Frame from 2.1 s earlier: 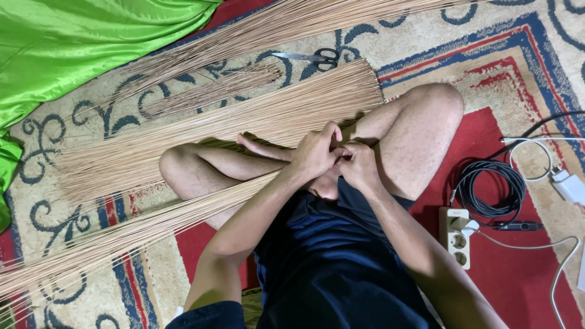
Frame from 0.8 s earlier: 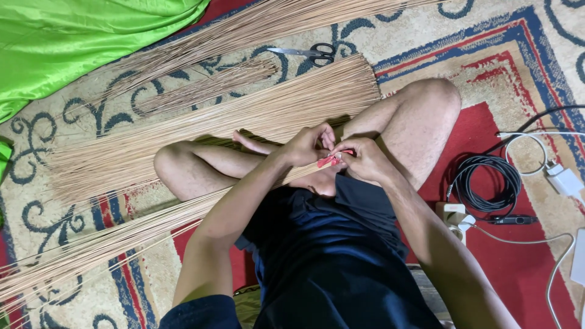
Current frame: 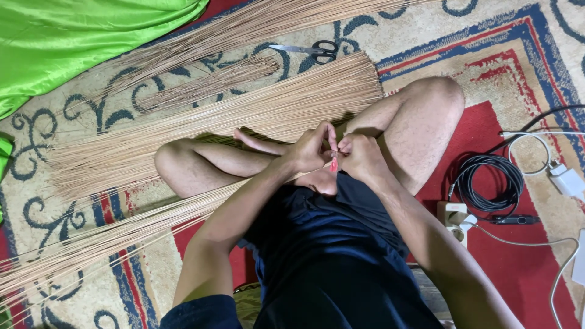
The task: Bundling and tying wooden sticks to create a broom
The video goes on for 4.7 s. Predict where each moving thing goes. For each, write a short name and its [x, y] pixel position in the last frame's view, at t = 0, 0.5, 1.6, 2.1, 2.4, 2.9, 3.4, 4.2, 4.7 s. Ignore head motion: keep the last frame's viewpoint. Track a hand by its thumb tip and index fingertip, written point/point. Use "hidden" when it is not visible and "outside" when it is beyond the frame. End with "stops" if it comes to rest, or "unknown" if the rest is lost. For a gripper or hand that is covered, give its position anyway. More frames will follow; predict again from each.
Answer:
bundle of thin wooden sticks: [183, 211] [183, 211] [184, 211] [172, 235] [168, 245] [228, 206] [234, 211] [171, 248] [166, 255]
pink plastic ribbon: [335, 164] [333, 153] [334, 153] [323, 129] [330, 126] [331, 123] [335, 122] [337, 125] [332, 124]
left hand: [334, 156]/[334, 138] [331, 146]/[330, 132] [334, 152]/[333, 138] [319, 121]/[321, 116] [331, 122]/[332, 121] [332, 122]/[328, 117] [329, 122]/[329, 117] [332, 124]/[333, 118] [334, 125]/[334, 123]
right hand: [336, 158]/[336, 149] [338, 153]/[339, 146] [336, 150]/[343, 145] [328, 126]/[333, 130] [332, 124]/[334, 123] [333, 121]/[335, 119] [334, 116]/[333, 109] [339, 122]/[340, 119] [337, 122]/[343, 121]

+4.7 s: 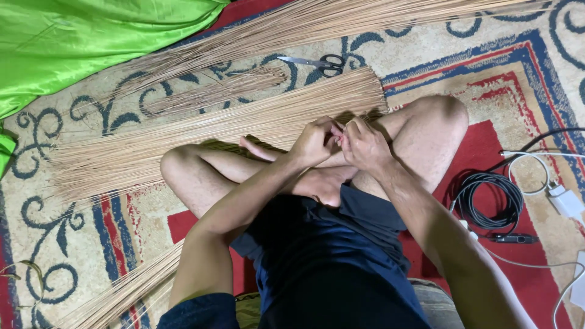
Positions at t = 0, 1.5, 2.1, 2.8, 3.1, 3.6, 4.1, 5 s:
bundle of thin wooden sticks: [168, 261] [237, 220] [237, 220] [232, 225] [232, 225] [226, 229] [227, 227] [125, 291]
pink plastic ribbon: [338, 137] [337, 158] [333, 152] [327, 153] [328, 155] [326, 149] [328, 157] [329, 157]
left hand: [340, 138]/[340, 136] [331, 154]/[334, 147] [324, 152]/[331, 145] [321, 149]/[325, 143] [321, 151]/[329, 144] [319, 149]/[323, 136] [319, 153]/[321, 143] [321, 177]/[310, 164]
right hand: [343, 136]/[349, 135] [335, 152]/[340, 150] [334, 152]/[336, 150] [334, 156]/[334, 153] [332, 157]/[334, 154] [335, 150]/[337, 146] [336, 162]/[345, 161] [424, 83]/[388, 92]

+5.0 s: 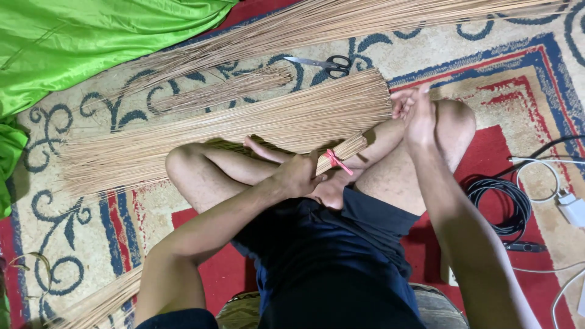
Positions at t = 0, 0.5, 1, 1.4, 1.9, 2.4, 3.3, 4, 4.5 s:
bundle of thin wooden sticks: [128, 286] [177, 165] [176, 165] [177, 166] [172, 148] [180, 159] [174, 152] [180, 167] [169, 155]
pink plastic ribbon: [333, 158] [327, 155] [332, 133] [322, 135] [324, 140] [336, 125] [331, 128] [331, 138] [318, 142]
left hand: [324, 179]/[314, 165] [305, 166]/[302, 153] [303, 153]/[301, 149] [294, 153]/[292, 150] [301, 142]/[301, 133] [306, 150]/[301, 153] [302, 138]/[300, 135] [301, 153]/[302, 143] [288, 153]/[290, 144]
right hand: [431, 86]/[394, 95] [448, 57]/[393, 62] [398, 73]/[355, 81] [388, 79]/[355, 92] [342, 153]/[334, 124] [356, 118]/[348, 115] [341, 141]/[337, 119] [403, 69]/[365, 68] [403, 73]/[368, 77]

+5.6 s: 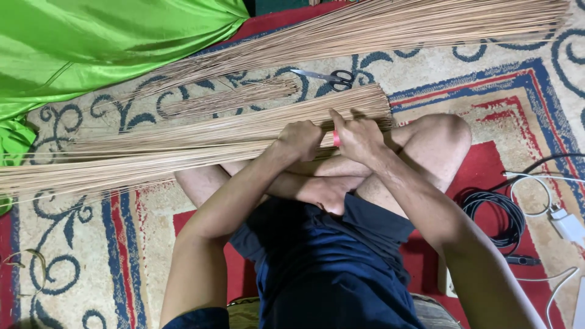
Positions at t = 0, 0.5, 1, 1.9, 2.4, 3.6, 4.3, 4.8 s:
bundle of thin wooden sticks: [192, 160] [197, 125] [197, 66] outside outside outside outside outside
pink plastic ribbon: [336, 139] [364, 122] [342, 128] [351, 20] outside outside outside outside
left hand: [311, 149]/[312, 146] [327, 161]/[309, 135] [314, 113]/[306, 97] [343, 26]/[342, 10] [335, 17]/[332, 2] [333, 36]/[328, 6] [334, 37]/[328, 8] [318, 30]/[319, 14]
right hand: [346, 145]/[333, 111] [365, 127]/[354, 109] [335, 138]/[333, 103] [358, 10]/[364, 5] outside outside outside [342, 0]/outside

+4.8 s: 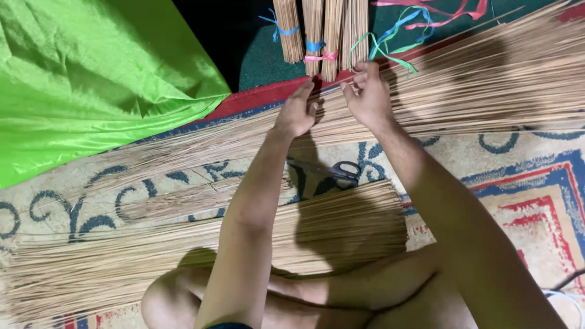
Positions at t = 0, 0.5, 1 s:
left hand: [312, 108]/[312, 85] outside/[399, 328] outside
right hand: [342, 83]/[357, 68] [347, 154]/[354, 140] [377, 185]/[385, 177]

